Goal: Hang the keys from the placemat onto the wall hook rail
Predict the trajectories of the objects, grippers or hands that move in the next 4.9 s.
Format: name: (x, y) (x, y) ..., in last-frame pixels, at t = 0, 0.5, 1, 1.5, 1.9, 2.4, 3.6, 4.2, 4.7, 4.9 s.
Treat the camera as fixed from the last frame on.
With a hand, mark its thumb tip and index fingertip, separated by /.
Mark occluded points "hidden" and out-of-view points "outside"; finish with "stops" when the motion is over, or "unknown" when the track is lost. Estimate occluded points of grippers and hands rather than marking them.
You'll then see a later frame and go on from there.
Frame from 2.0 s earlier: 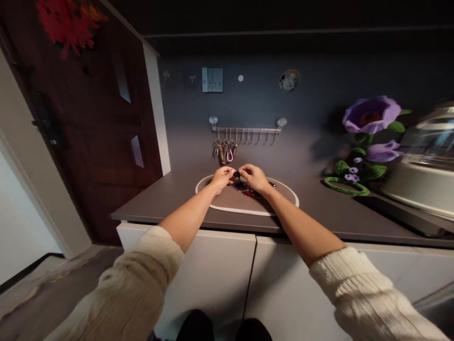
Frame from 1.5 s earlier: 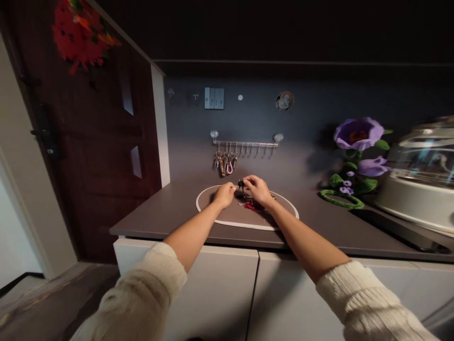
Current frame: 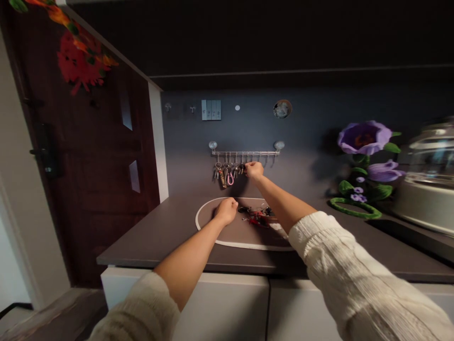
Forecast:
small dark keys on a ring: (243, 209) (243, 209) (243, 209) (243, 209) (243, 209) (243, 209) (241, 205) (244, 203) (249, 201) (250, 193)

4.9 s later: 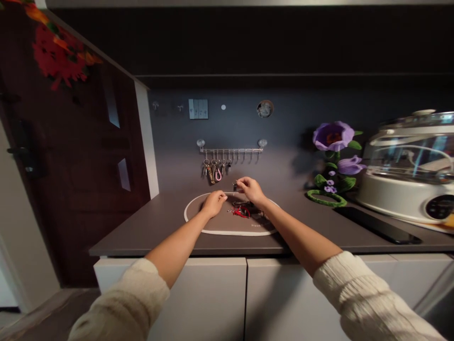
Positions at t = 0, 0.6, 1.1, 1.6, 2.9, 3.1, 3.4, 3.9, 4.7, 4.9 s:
small dark keys on a ring: (236, 187) (236, 164) (235, 163) stops
keys with red fob: (238, 212) (238, 212) (238, 212) (238, 212) (238, 212) (238, 212) (238, 212) (240, 211) (235, 205) (231, 202)
left hand: (226, 197)/(226, 200) (226, 197)/(227, 200) (226, 198)/(227, 201) (225, 198)/(226, 201) (227, 200)/(227, 199) (230, 199)/(231, 200) (240, 201)/(238, 204) (239, 204)/(238, 207) (233, 190)/(234, 195) (232, 188)/(233, 191)
right hand: (237, 182)/(237, 183) (239, 159)/(237, 161) (237, 158)/(235, 159) (237, 162)/(235, 162) (243, 185)/(241, 186) (245, 193)/(244, 193) (249, 199)/(246, 199) (248, 200)/(245, 199) (245, 199)/(243, 198) (243, 198)/(241, 199)

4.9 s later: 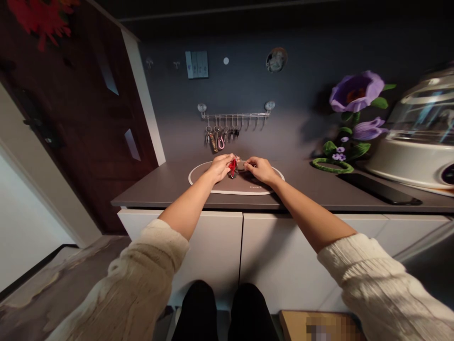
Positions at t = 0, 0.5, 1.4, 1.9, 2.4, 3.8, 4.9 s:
keys with red fob: (233, 167) (234, 162) (239, 161) (248, 160) (246, 157) (251, 129) (246, 133)
left hand: (234, 154)/(235, 157) (231, 152)/(231, 152) (238, 154)/(238, 155) (246, 159)/(245, 161) (244, 158)/(242, 160) (235, 165)/(234, 169) (233, 165)/(232, 169)
right hand: (245, 164)/(244, 165) (237, 166)/(235, 168) (247, 150)/(245, 152) (250, 148)/(247, 147) (247, 153)/(246, 145) (251, 128)/(249, 129) (247, 135)/(246, 135)

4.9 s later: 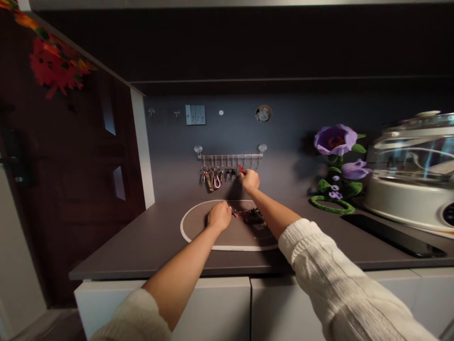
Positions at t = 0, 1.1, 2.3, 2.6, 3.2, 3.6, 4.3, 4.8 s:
car key bunch with brown strap: (254, 219) (254, 219) (256, 218) (256, 215) (258, 213) (254, 218) (248, 218) (244, 214)
left hand: (229, 207)/(228, 211) (233, 209)/(234, 210) (235, 211)/(236, 212) (236, 210)/(237, 212) (238, 207)/(239, 209) (243, 204)/(245, 205) (243, 205)/(244, 208) (241, 199)/(239, 201)
right hand: (241, 174)/(241, 174) (247, 193)/(245, 190) (261, 213)/(260, 213) (261, 204)/(259, 206) (257, 196)/(256, 198) (250, 198)/(251, 196) (248, 201)/(248, 200) (246, 202)/(246, 203)

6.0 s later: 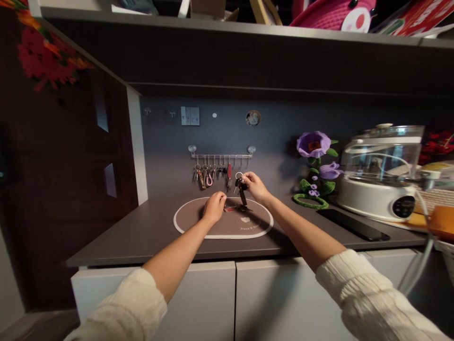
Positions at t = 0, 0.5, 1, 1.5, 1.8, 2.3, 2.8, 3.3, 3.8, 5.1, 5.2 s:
car key bunch with brown strap: (241, 188) (237, 176) stops
key ring with black fob and metal keys: (245, 208) (245, 208) (245, 208) (245, 208) (245, 208) (245, 208) (245, 208) (240, 206) (237, 201) stops
left hand: (224, 197)/(227, 199) (224, 197)/(226, 200) (224, 197)/(225, 200) (223, 197)/(226, 200) (223, 198)/(226, 200) (223, 199)/(225, 201) (225, 200)/(226, 201) (225, 201)/(227, 202) (227, 202)/(230, 201) (233, 203)/(234, 203) (233, 203)/(234, 203)
right hand: (241, 175)/(243, 178) (239, 163)/(240, 167) (235, 163)/(236, 167) (238, 167)/(237, 172) (241, 173)/(240, 174) (243, 191)/(242, 192) (242, 206)/(242, 207) (243, 199)/(242, 203) (240, 194)/(241, 201) (239, 190)/(239, 194) (239, 190)/(238, 194)

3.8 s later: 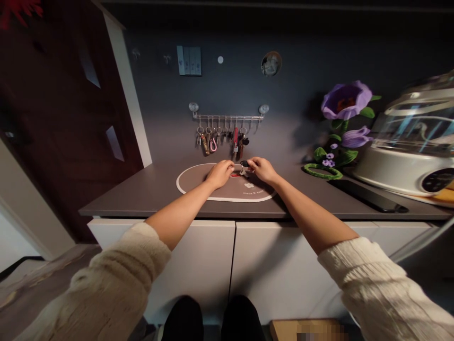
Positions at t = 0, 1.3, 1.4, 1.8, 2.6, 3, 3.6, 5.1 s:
key ring with black fob and metal keys: (243, 167) (241, 166) (241, 166) (241, 163) (235, 167) (235, 169) (240, 166) (253, 140)
left hand: (233, 168)/(235, 168) (239, 169)/(240, 169) (239, 169)/(240, 170) (236, 163)/(235, 166) (231, 157)/(230, 158) (235, 159)/(233, 161) (234, 162)/(235, 164) (227, 163)/(230, 167)
right hand: (247, 161)/(247, 168) (246, 156)/(246, 161) (246, 156)/(245, 161) (248, 155)/(246, 156) (241, 171)/(241, 162) (241, 163)/(239, 163) (244, 159)/(246, 161) (252, 128)/(253, 132)

